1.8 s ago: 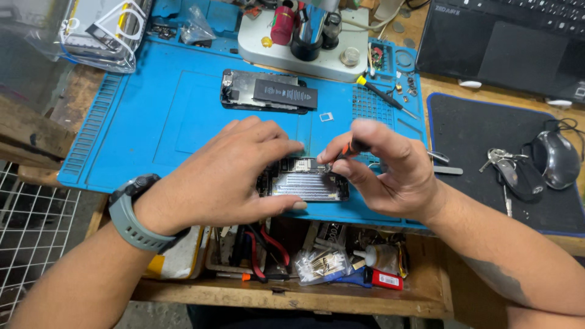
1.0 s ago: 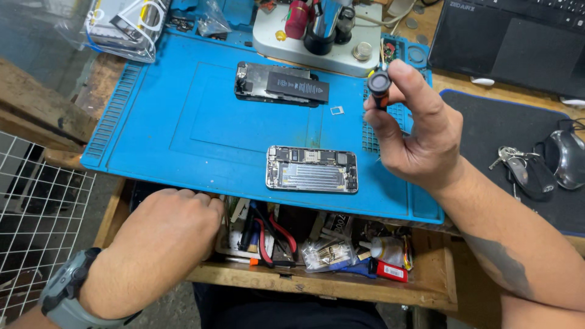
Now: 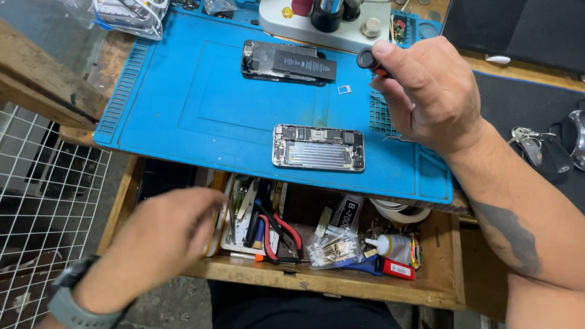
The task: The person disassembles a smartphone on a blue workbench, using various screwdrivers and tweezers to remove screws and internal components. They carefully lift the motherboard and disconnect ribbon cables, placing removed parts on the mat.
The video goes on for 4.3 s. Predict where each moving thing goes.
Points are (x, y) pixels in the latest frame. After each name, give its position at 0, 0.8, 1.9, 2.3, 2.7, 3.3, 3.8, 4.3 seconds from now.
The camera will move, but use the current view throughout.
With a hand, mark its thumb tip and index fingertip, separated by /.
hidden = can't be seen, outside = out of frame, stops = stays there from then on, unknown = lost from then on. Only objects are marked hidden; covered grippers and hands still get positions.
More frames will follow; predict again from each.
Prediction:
orange and black screwdriver: (373, 64) (370, 62) (375, 65) (387, 63) stops
blue screwdriver with cream cap: hidden hidden (262, 247) (376, 107) (388, 105) (375, 118) (363, 134) (361, 129)
yellow and white flat packet: (216, 219) (186, 236) stops
wooden drawer: (283, 238) (297, 242) stops
left hand: (214, 222)/(223, 206) (245, 253)/(244, 252) (259, 254)/(289, 227) (378, 134)/(379, 89) (298, 175)/(291, 107) (295, 179)/(286, 133) stops
right hand: (381, 76)/(386, 50) (372, 80)/(378, 48) (371, 78)/(369, 44) (365, 125)/(409, 71) (371, 128)/(420, 70) (359, 137)/(390, 88) (345, 154)/(379, 112) (353, 149)/(367, 111)

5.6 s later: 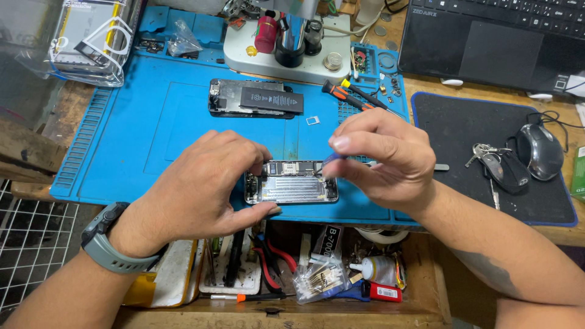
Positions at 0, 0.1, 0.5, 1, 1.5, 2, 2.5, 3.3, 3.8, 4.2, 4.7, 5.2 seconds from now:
blue screwdriver with cream cap: (332, 159) (332, 152) (330, 164) (332, 157) (334, 149) (346, 140) (334, 176) (330, 136) (346, 155) (327, 151) (327, 153) (319, 161)
right hand: (328, 170)/(332, 139) (333, 159)/(334, 134) (324, 176)/(330, 143) (329, 166)/(334, 137) (329, 163)/(337, 120) (335, 160)/(355, 109) (332, 183)/(321, 169) (329, 141)/(323, 124) (331, 168)/(336, 134) (326, 164)/(333, 127) (324, 165)/(329, 131) (310, 168)/(318, 146)

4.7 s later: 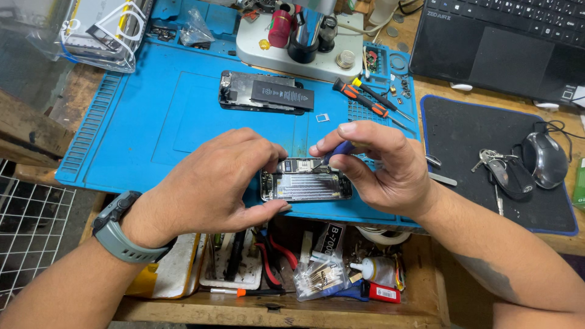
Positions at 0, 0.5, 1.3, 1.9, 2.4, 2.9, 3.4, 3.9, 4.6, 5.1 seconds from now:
blue screwdriver with cream cap: (340, 151) (332, 158) (327, 153) (337, 145) (335, 148) (340, 143) (339, 148) (334, 153) (336, 147) (357, 130)
right hand: (336, 163)/(345, 128) (322, 165)/(332, 143) (330, 163)/(331, 138) (330, 154)/(338, 123) (338, 159)/(344, 124) (335, 156)/(348, 116) (330, 164)/(342, 126) (325, 169)/(340, 129) (331, 162)/(345, 119) (344, 151)/(380, 94)

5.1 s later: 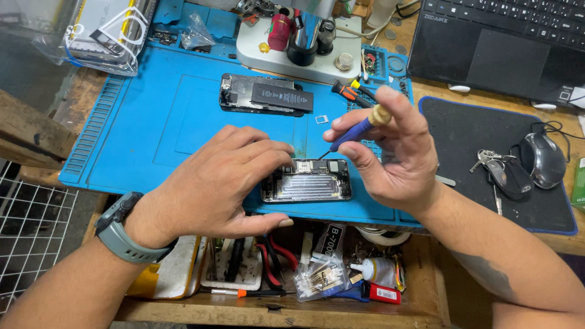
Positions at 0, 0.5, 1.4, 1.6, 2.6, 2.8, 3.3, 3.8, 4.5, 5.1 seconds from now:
opened smartphone housing: (305, 181) (305, 181) (306, 181) (306, 181) (301, 146) (292, 132) (279, 100) (282, 100) (311, 169) (305, 170)
blue screwdriver with cream cap: (356, 131) (341, 144) (341, 144) (349, 138) (430, 104) (438, 101) (337, 140) (341, 126) (355, 119) (324, 138)
left hand: (284, 222)/(288, 162) (284, 209)/(280, 161) (284, 208)/(281, 163) (284, 208)/(281, 163) (265, 141)/(267, 129) (253, 130)/(259, 127) (240, 112)/(242, 107) (244, 116)/(240, 110) (274, 193)/(276, 182) (280, 194)/(279, 153)
right hand: (344, 152)/(379, 96) (334, 161)/(349, 116) (334, 161)/(351, 120) (339, 155)/(364, 112) (402, 116)/(478, 80) (412, 111)/(486, 74) (321, 155)/(333, 138) (328, 144)/(345, 124) (360, 120)/(341, 103) (332, 138)/(307, 122)

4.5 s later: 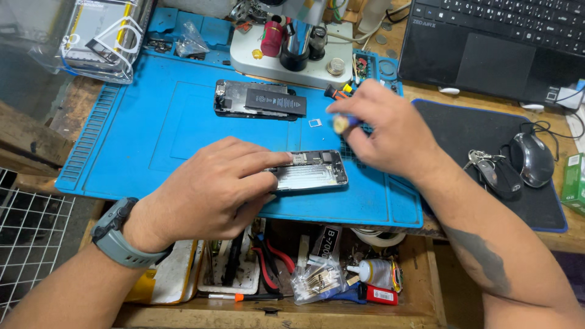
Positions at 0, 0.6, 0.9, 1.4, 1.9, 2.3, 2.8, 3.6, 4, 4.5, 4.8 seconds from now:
opened smartphone housing: (303, 172) (298, 173) (299, 177) (299, 174) (302, 177) (307, 179) (308, 182) stops
blue screwdriver with cream cap: (346, 122) (317, 141) (310, 130) (321, 134) (347, 99) (398, 106) (360, 134) (384, 111) hidden hidden hidden
black screwdriver with yellow cap: (348, 89) (348, 89) (348, 89) (348, 89) (348, 89) (348, 89) (348, 89) (348, 89) (348, 89) (352, 83) (343, 113)
left hand: (268, 196)/(270, 185) (274, 197)/(272, 156) (273, 200)/(272, 161) (273, 198)/(267, 154) (275, 204)/(270, 154) (280, 207)/(268, 157) (282, 211)/(274, 157) (278, 211)/(273, 160) (280, 212)/(273, 158) (280, 212)/(273, 160) (279, 213)/(281, 158)
right hand: (352, 123)/(333, 107) (325, 141)/(300, 126) (314, 137)/(306, 124) (326, 143)/(327, 132) (346, 114)/(343, 102) (373, 109)/(389, 88) (347, 153)/(383, 104) (370, 122)/(376, 97) (362, 99)/(364, 85) (363, 93)/(358, 80) (365, 125)/(378, 91)

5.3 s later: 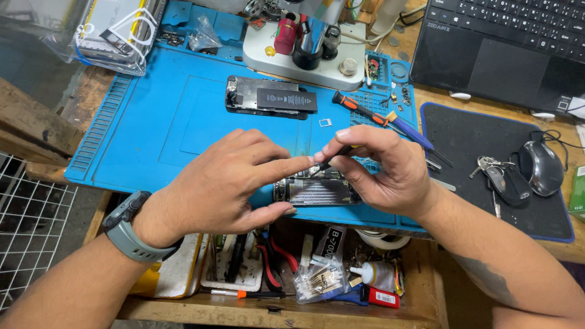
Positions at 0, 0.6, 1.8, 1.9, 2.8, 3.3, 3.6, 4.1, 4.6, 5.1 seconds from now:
black screwdriver with yellow cap: (336, 154) (332, 157) (327, 164) (333, 154) (332, 154) (330, 157) (330, 156) (323, 160) (328, 152) (338, 146)
left hand: (287, 212)/(313, 161) (287, 212)/(310, 167) (287, 210)/(284, 166) (287, 209)/(284, 167) (287, 218)/(286, 178) (284, 229)/(302, 173) (285, 231)/(300, 166) (282, 237)/(307, 182) (281, 239)/(311, 176) (288, 233)/(297, 167)
right hand: (337, 162)/(344, 136) (334, 164)/(340, 137) (324, 171)/(327, 145) (324, 168)/(330, 141) (335, 159)/(333, 130) (330, 161)/(328, 133) (330, 161)/(328, 129) (326, 167)/(325, 134) (322, 169)/(321, 125) (331, 163)/(340, 111)

